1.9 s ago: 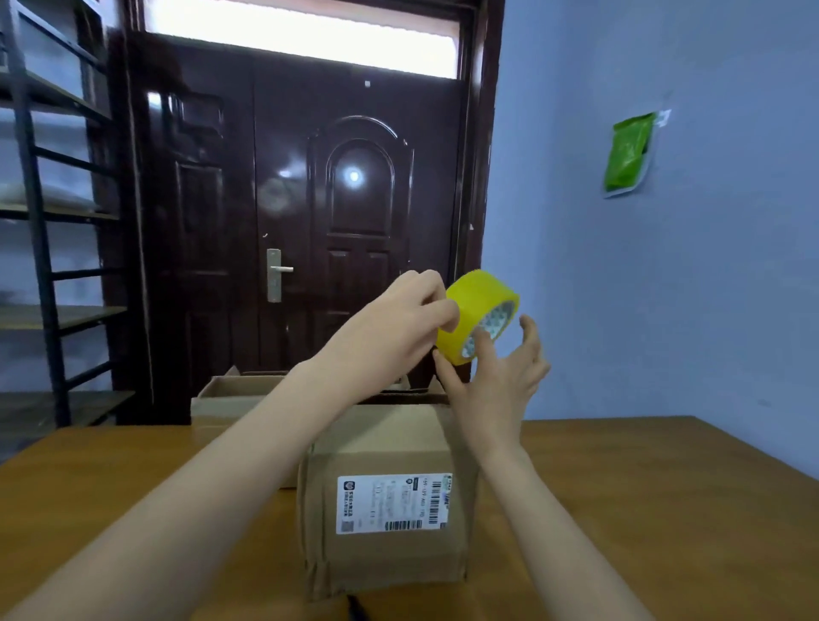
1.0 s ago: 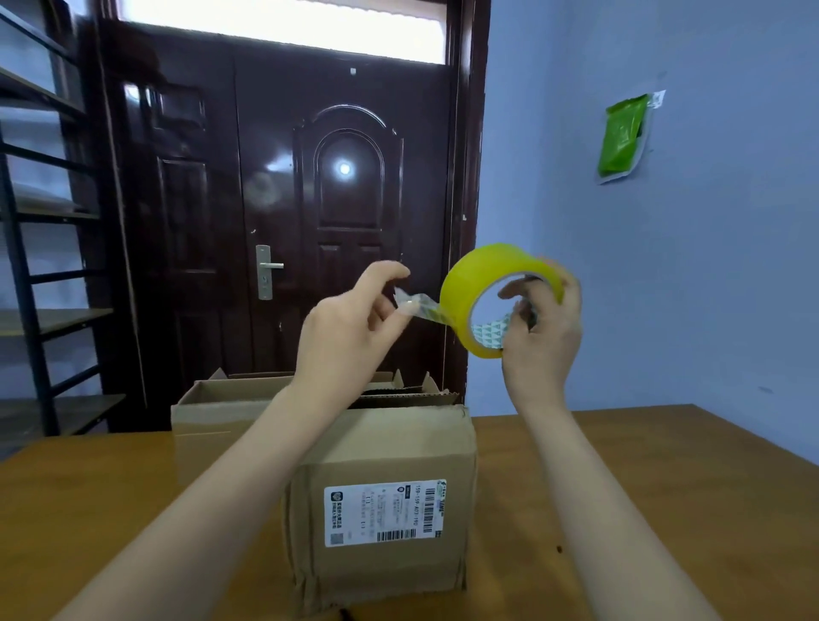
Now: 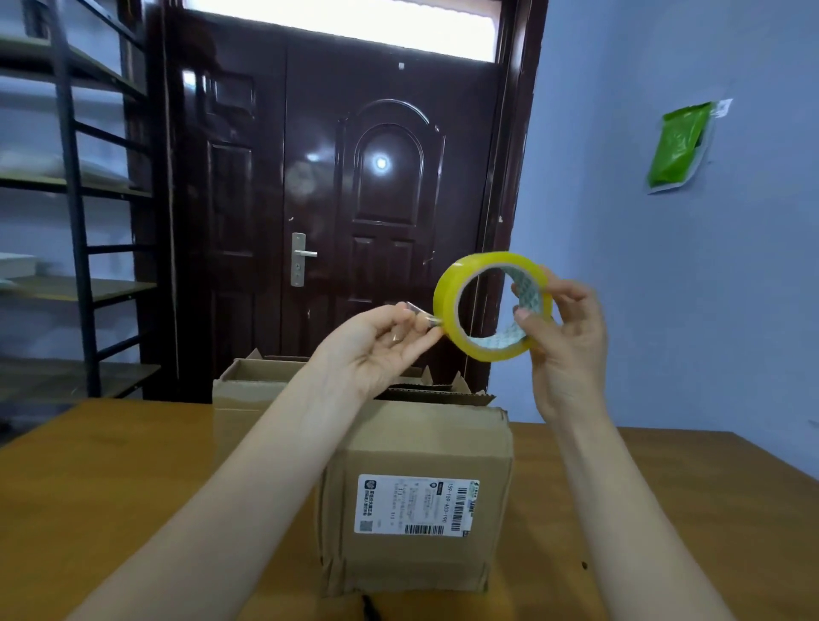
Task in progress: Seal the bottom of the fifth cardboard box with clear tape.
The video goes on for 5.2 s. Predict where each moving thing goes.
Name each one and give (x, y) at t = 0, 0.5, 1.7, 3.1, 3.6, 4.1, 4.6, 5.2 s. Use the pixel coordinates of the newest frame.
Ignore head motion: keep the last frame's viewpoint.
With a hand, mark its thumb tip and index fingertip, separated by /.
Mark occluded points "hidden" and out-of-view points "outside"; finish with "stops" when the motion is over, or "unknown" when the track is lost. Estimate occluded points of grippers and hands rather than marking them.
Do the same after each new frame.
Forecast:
yellowish roll of clear tape: (493, 306) (496, 296) (573, 381) (581, 369) (568, 405) (554, 428) (562, 425) (575, 416)
left hand: (419, 321)/(416, 310) (420, 304)/(419, 302) (340, 357)/(327, 338) (369, 373)/(362, 387) (357, 376)/(358, 380) (347, 382)/(354, 388) (346, 382)/(352, 387) (360, 371)/(361, 388)
right hand: (511, 312)/(541, 292) (509, 291)/(503, 280) (600, 374)/(557, 339) (601, 346)/(562, 319) (578, 373)/(542, 353) (545, 391)/(519, 377) (568, 390)/(526, 368) (619, 411)/(580, 385)

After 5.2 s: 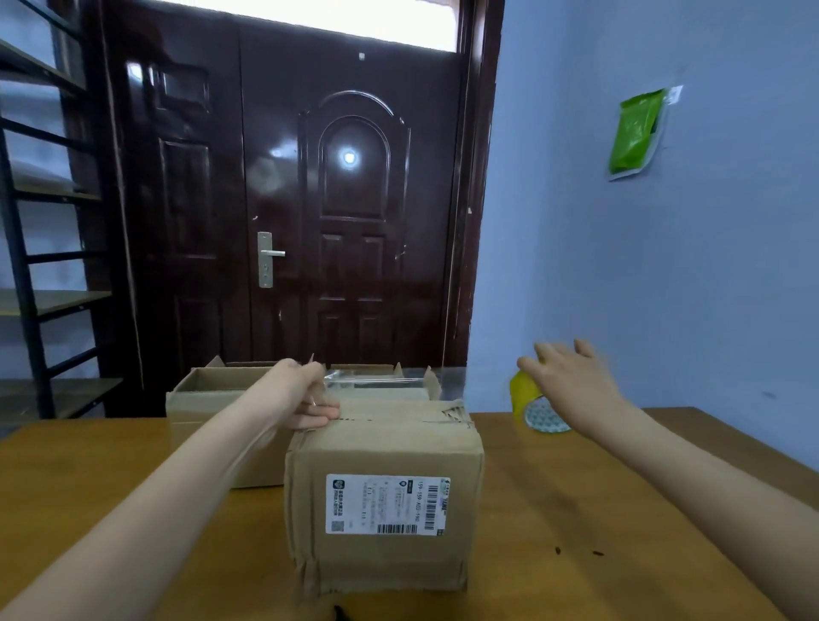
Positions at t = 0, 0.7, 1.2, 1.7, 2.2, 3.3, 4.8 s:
yellowish roll of clear tape: (543, 403) (560, 398) (572, 385) (550, 410) (537, 443) (528, 451) (511, 466)
left hand: (322, 372)/(322, 391) (322, 373)/(326, 382) (311, 383)/(315, 379) (300, 376)/(294, 375) (302, 379)/(291, 380) (294, 402)/(290, 404) (306, 418)/(315, 397)
right hand: (585, 396)/(546, 373) (595, 390)/(562, 360) (595, 359)/(565, 336) (569, 388)/(537, 365) (555, 421)/(528, 392) (550, 430)/(527, 406) (535, 463)/(519, 424)

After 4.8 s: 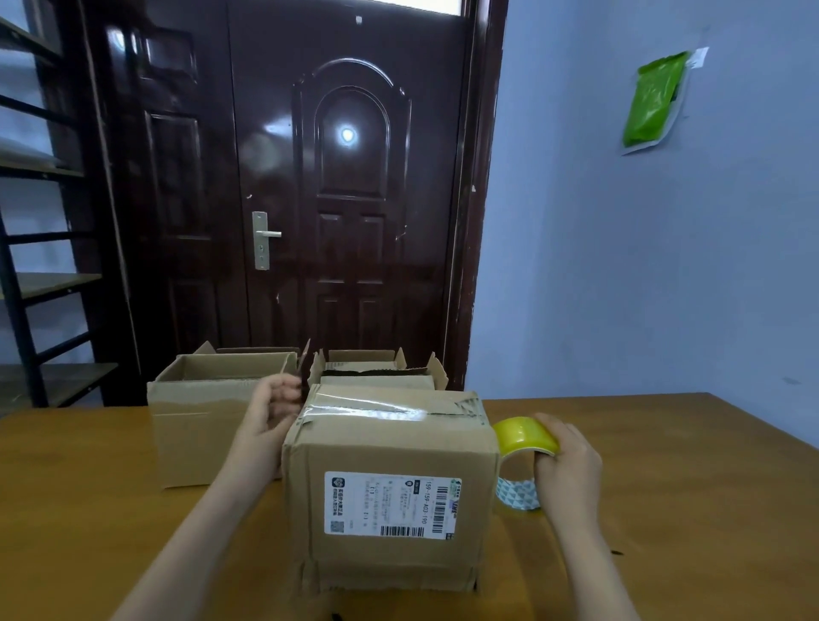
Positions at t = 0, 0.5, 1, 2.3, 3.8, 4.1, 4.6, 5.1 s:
yellowish roll of clear tape: (525, 464) hidden hidden (518, 461) (444, 478) stops
black utility knife: (337, 617) (337, 617) (337, 617) (337, 617) outside (428, 620) (450, 445) (450, 447)

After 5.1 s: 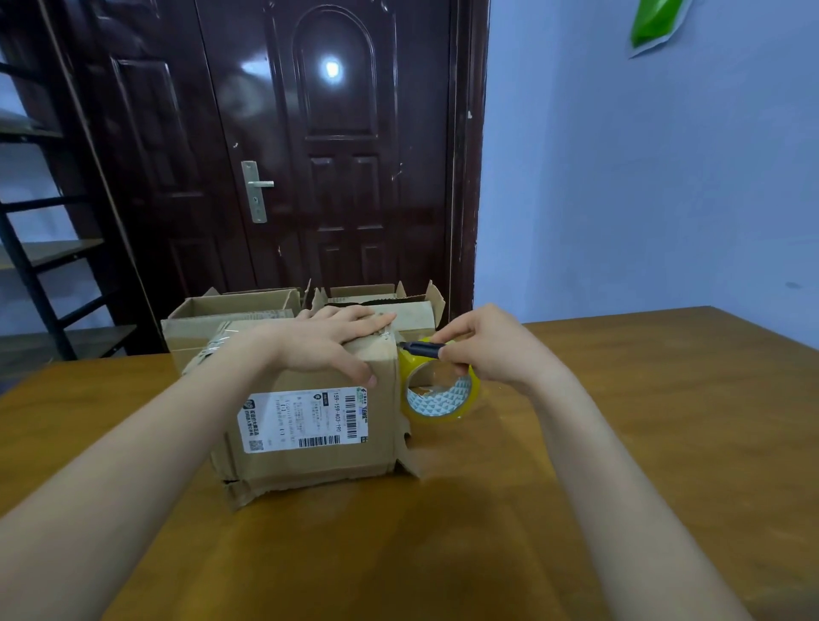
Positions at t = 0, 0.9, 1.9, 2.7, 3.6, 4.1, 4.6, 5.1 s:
yellowish roll of clear tape: (439, 382) (439, 382) (435, 377) (512, 435) (497, 440) stops
black utility knife: (442, 352) (410, 509) (386, 533) stops
left hand: (375, 382)/(394, 313) (376, 380)/(394, 313) (375, 386)/(401, 319) (377, 363)/(390, 289) (232, 319)/(230, 317) unknown
right hand: (442, 347)/(426, 338) (424, 503)/(389, 493) (453, 360)/(428, 329) (522, 407)/(529, 406) (370, 286)/(366, 284) (309, 334)/(287, 315) (266, 342)/(258, 325) (397, 313)/(388, 349)

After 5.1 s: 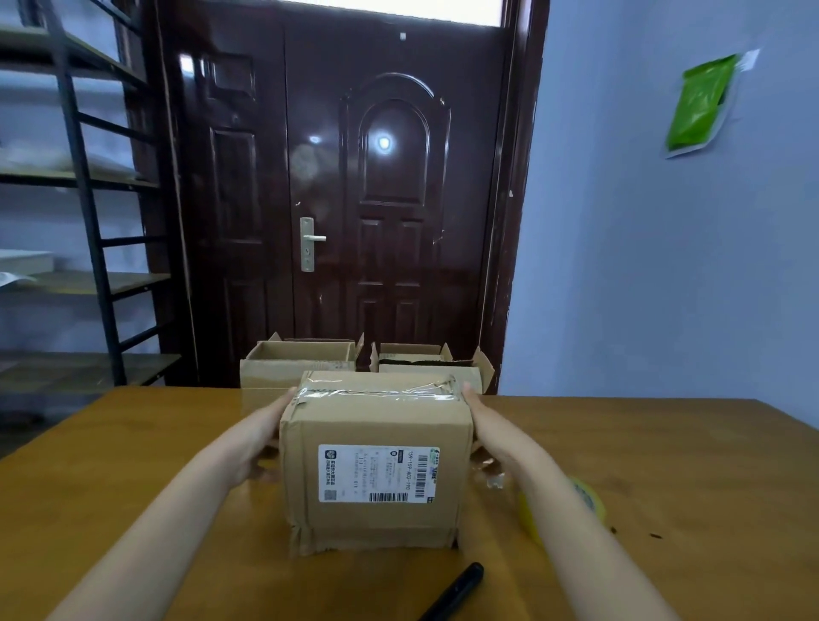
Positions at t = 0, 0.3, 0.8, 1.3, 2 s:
cardboard box with white shipping label: (377, 461) (386, 431) (398, 386) (329, 454) (338, 449)
left hand: (299, 384)/(310, 414) (281, 358)/(296, 401) (334, 409)/(316, 348) (293, 474)/(247, 425) (265, 441)/(244, 394)
right hand: (462, 379)/(446, 411) (490, 359)/(461, 400) (478, 397)/(492, 366) (389, 469)/(408, 426) (425, 422)/(433, 404)

